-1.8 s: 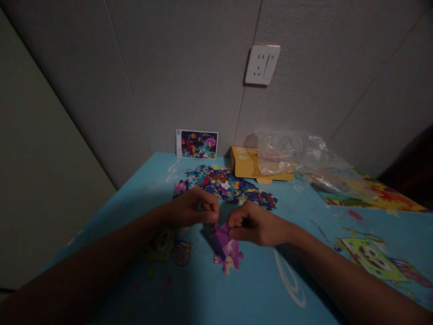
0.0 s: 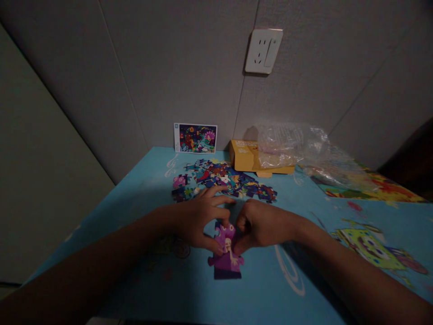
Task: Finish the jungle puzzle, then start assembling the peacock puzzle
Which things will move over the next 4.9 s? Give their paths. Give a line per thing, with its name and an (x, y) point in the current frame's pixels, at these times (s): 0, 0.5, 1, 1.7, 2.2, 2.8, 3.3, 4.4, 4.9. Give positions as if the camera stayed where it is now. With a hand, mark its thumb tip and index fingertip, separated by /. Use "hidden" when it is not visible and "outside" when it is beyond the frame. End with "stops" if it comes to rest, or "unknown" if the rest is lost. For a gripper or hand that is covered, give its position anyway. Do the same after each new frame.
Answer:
purple puzzle piece with dark straight edge: (227, 265) (226, 266) (227, 266) (226, 265) (236, 260) (243, 259) (243, 258) (233, 237) (242, 241)
pink puzzle piece with peacock face: (225, 238) (226, 238) (225, 237) (225, 237) (222, 236) (227, 235) (222, 230) (216, 225) (219, 226)
left hand: (219, 258)/(226, 230) (220, 258)/(225, 229) (222, 252)/(226, 230) (218, 246)/(226, 229) (214, 248)/(223, 228) (214, 249)/(222, 226) (212, 242)/(220, 223) (215, 240)/(219, 220) (215, 239)/(216, 219)
right hand: (236, 259)/(253, 245) (238, 264)/(252, 246) (236, 256)/(254, 245) (237, 258)/(247, 247) (251, 277)/(236, 257) (260, 268)/(246, 239) (264, 277)/(241, 243) (240, 229)/(236, 226) (240, 229)/(237, 228)

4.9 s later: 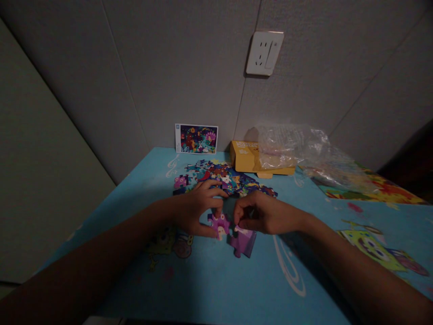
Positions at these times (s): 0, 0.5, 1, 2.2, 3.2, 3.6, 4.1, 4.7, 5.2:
purple puzzle piece with dark straight edge: (243, 241) (237, 246) (236, 249) (236, 247) (239, 238) (245, 244) (244, 245) (251, 249) (240, 220)
left hand: (216, 239)/(217, 219) (214, 240)/(215, 219) (215, 240)/(215, 219) (215, 239)/(216, 220) (210, 237)/(214, 221) (211, 238)/(214, 221) (214, 228)/(215, 219) (214, 231)/(215, 219) (214, 240)/(214, 219)
right hand: (241, 229)/(238, 229) (245, 245)/(243, 237) (247, 261)/(241, 242) (253, 269)/(236, 237) (255, 251)/(241, 227) (249, 257)/(259, 243) (259, 267)/(239, 231) (236, 239)/(247, 225) (240, 220)/(238, 208)

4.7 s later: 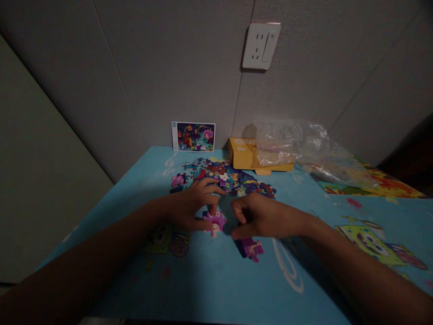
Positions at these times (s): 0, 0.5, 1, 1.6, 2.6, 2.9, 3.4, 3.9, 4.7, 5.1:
purple puzzle piece with dark straight edge: (249, 246) (238, 217) (235, 220) (233, 222) (234, 208) (229, 211) (228, 208) (228, 209) (233, 216) (234, 206)
left hand: (212, 229)/(212, 217) (212, 238)/(211, 217) (211, 239)/(211, 218) (210, 235)/(211, 217) (222, 224)/(220, 209) (224, 218)/(218, 210) (220, 208)/(217, 208) (216, 204)/(214, 205) (216, 244)/(219, 213) (212, 248)/(221, 215)
right hand: (233, 237)/(245, 223) (237, 217)/(236, 206) (231, 215)/(237, 205) (233, 221)/(238, 219) (236, 210)/(234, 201) (226, 213)/(235, 203) (226, 207)/(235, 203) (233, 200)/(232, 199) (230, 212)/(226, 211) (227, 203)/(230, 191)

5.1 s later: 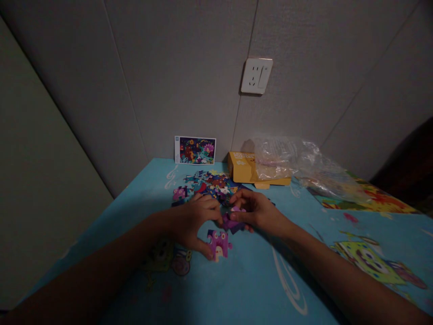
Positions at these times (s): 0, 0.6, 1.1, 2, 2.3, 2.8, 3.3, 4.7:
purple puzzle piece with dark straight edge: (235, 220) (234, 228) (234, 236) (234, 252) (236, 250) (237, 254) (236, 255) (232, 258)
left hand: (213, 264)/(222, 230) (214, 260)/(216, 231) (216, 254)/(214, 229) (217, 238)/(212, 227) (218, 203)/(212, 206) (217, 253)/(226, 230) (213, 261)/(226, 244) (213, 245)/(226, 242)
right hand: (228, 217)/(231, 205) (228, 218)/(229, 216) (230, 225)/(236, 223) (237, 245)/(225, 239) (241, 248)/(234, 242) (241, 248)/(237, 247) (237, 245)/(232, 246) (237, 266)/(227, 248)

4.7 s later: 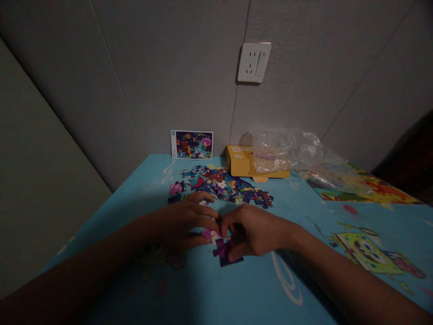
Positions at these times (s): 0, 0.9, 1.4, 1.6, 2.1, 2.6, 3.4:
purple puzzle piece with dark straight edge: (228, 252) (237, 226) hidden hidden hidden hidden hidden
pink puzzle piece with peacock face: (212, 235) (209, 230) (209, 230) (209, 230) (207, 228) stops
pink and navy puzzle piece with feather spots: (177, 189) (179, 186) (210, 206) (212, 215) (218, 214) (216, 216) (226, 221)
left hand: (209, 240)/(222, 236) (184, 188)/(173, 187) (213, 210)/(209, 204) (216, 217)/(216, 212) (210, 235)/(213, 206) (210, 240)/(217, 211) (210, 239)/(215, 224)
right hand: (233, 259)/(223, 241) (240, 238)/(231, 219) (221, 210)/(220, 210) (219, 217)/(220, 221) (226, 210)/(229, 216) (222, 220)/(218, 213) (229, 218)/(225, 209)

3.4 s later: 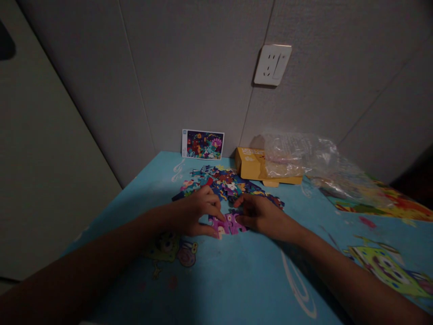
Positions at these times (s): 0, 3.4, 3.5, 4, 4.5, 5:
left hand: (220, 240)/(225, 225) (166, 165)/(162, 170) (171, 165)/(166, 170) (198, 184)/(188, 181) (197, 183)/(193, 181) (206, 182)/(209, 174)
right hand: (239, 220)/(235, 210) (257, 196)/(254, 175) (259, 196)/(253, 177) (262, 195)/(250, 194) (259, 198)/(248, 201) (240, 201)/(239, 188)

